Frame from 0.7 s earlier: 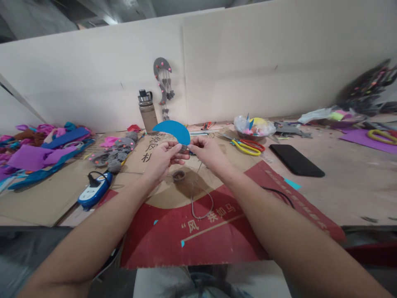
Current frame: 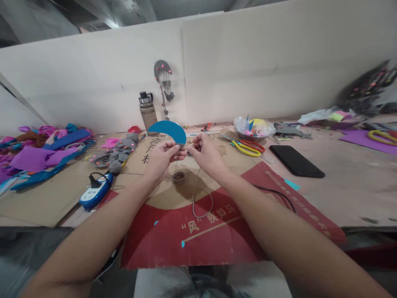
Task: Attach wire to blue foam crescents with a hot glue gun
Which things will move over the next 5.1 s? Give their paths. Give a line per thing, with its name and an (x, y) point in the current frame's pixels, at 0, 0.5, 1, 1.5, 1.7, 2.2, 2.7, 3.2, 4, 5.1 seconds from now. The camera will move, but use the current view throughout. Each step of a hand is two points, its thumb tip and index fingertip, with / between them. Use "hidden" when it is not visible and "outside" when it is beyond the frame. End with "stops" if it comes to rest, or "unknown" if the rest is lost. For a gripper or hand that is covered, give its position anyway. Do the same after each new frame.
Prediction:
blue foam crescent: (171, 128) (163, 128) (166, 126) (152, 125) (152, 125) (150, 124) (151, 122) (152, 121) (150, 120) (171, 128)
blue hot glue gun: hidden hidden hidden (200, 153) (201, 154) (189, 132) (188, 135) (188, 136) (189, 134) hidden
thin gray wire: (202, 216) (203, 213) (204, 209) (195, 199) (195, 198) (193, 197) (193, 197) (193, 197) (193, 198) (203, 207)
left hand: (181, 146)/(178, 146) (176, 143)/(173, 145) (176, 143)/(174, 144) (167, 138)/(163, 138) (166, 138)/(163, 138) (164, 139)/(162, 140) (165, 138)/(163, 139) (165, 138)/(163, 139) (163, 137)/(162, 138) (180, 146)/(178, 147)
right hand: (188, 147)/(193, 144) (188, 146)/(190, 149) (187, 145)/(190, 151) (203, 157)/(208, 157) (204, 161)/(207, 162) (189, 148)/(186, 139) (188, 149)/(186, 139) (189, 149)/(185, 140) (190, 148)/(187, 137) (186, 141)/(189, 144)

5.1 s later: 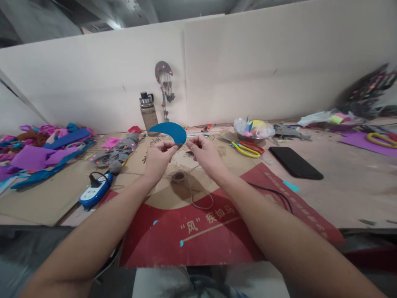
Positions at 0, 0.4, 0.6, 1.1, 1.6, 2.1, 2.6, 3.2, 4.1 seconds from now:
blue foam crescent: (171, 129) (174, 128) (172, 126) (173, 125) (173, 127) (187, 127) (192, 130) (195, 131) (192, 132)

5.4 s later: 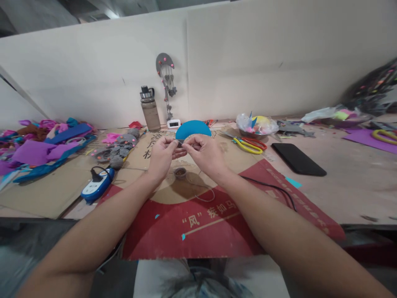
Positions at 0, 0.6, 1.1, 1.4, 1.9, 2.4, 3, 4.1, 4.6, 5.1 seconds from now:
blue foam crescent: (191, 127) (192, 127) (194, 125) (195, 125) (194, 122) (188, 127) (179, 132) (176, 124) stops
left hand: (180, 140)/(175, 142) (180, 140)/(177, 142) (180, 140)/(179, 141) (181, 140)/(179, 142) (180, 140)/(183, 142) (185, 144)/(186, 147) (190, 147)/(190, 150) (185, 142)/(185, 145) (186, 141)/(184, 144) (185, 140)/(181, 142)
right hand: (185, 143)/(185, 147) (190, 138)/(188, 142) (191, 137)/(189, 139) (192, 136)/(189, 139) (191, 135)/(189, 137) (187, 138)/(186, 132) (189, 142)/(190, 140) (191, 142)/(193, 144) (188, 142)/(193, 145) (187, 143)/(190, 144)

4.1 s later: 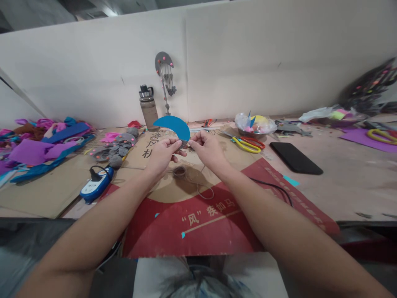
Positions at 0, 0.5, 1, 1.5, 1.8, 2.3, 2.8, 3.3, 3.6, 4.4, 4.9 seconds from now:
blue foam crescent: (176, 123) (176, 122) (178, 122) (189, 125) (189, 124) (192, 125) (193, 126) (189, 126) (182, 131) (173, 123) (174, 123)
right hand: (190, 141)/(193, 144) (188, 141)/(192, 144) (187, 142)/(190, 143) (188, 140)/(186, 142) (186, 142)/(182, 143) (189, 138)/(188, 139) (188, 137)/(188, 142) (186, 139)/(184, 140) (186, 140)/(184, 141) (191, 137)/(190, 140) (190, 139)/(187, 140)

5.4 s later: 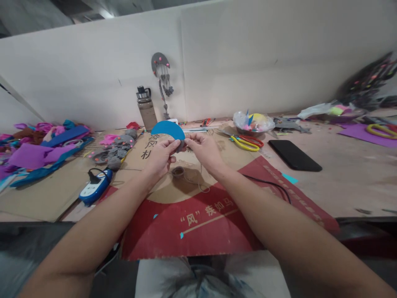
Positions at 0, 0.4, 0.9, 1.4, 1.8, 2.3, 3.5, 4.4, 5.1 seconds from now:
blue foam crescent: (170, 127) (168, 126) (169, 125) (167, 127) (171, 127) (173, 129) (176, 132) (188, 130) (180, 122)
thin gray wire: (204, 192) (203, 191) (203, 188) (202, 189) (202, 189) (203, 189) (204, 187) (203, 188) (199, 182)
left hand: (182, 140)/(181, 144) (178, 139)/(178, 142) (179, 140)/(179, 143) (178, 140)/(178, 144) (179, 142)/(177, 143) (180, 141)/(183, 142) (186, 149)/(181, 144) (178, 146)/(178, 147) (173, 139)/(170, 139)
right hand: (185, 139)/(183, 142) (186, 138)/(185, 140) (184, 139)/(183, 140) (181, 141)/(182, 142) (180, 142)/(182, 143) (182, 141)/(182, 143) (184, 143)/(184, 144) (181, 146)/(178, 147) (183, 146)/(181, 152)

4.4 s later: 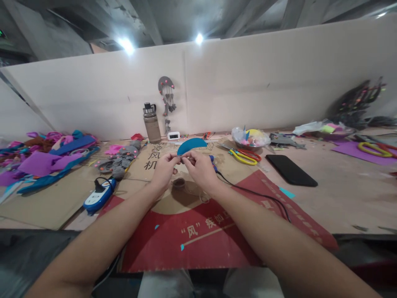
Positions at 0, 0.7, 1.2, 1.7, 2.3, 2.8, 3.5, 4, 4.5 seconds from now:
blue foam crescent: (191, 144) (184, 136) (172, 134) (171, 135) (167, 135) (174, 135) (172, 135) (175, 136) (171, 134)
blue hot glue gun: (210, 159) (210, 159) (202, 159) (204, 148) (186, 141) (183, 145) stops
thin gray wire: (204, 199) (201, 194) (187, 184) stops
left hand: (182, 158)/(181, 159) (176, 152)/(174, 152) (167, 148)/(166, 148) (164, 148)/(163, 148) (164, 148)/(163, 149) (167, 148)/(164, 149) (167, 147)/(165, 149) (169, 148)/(166, 151) (166, 147)/(165, 148)
right hand: (184, 158)/(181, 159) (185, 158)/(184, 163) (203, 163)/(209, 167) (205, 158)/(207, 157) (187, 153)/(186, 148) (184, 157)/(184, 149) stops

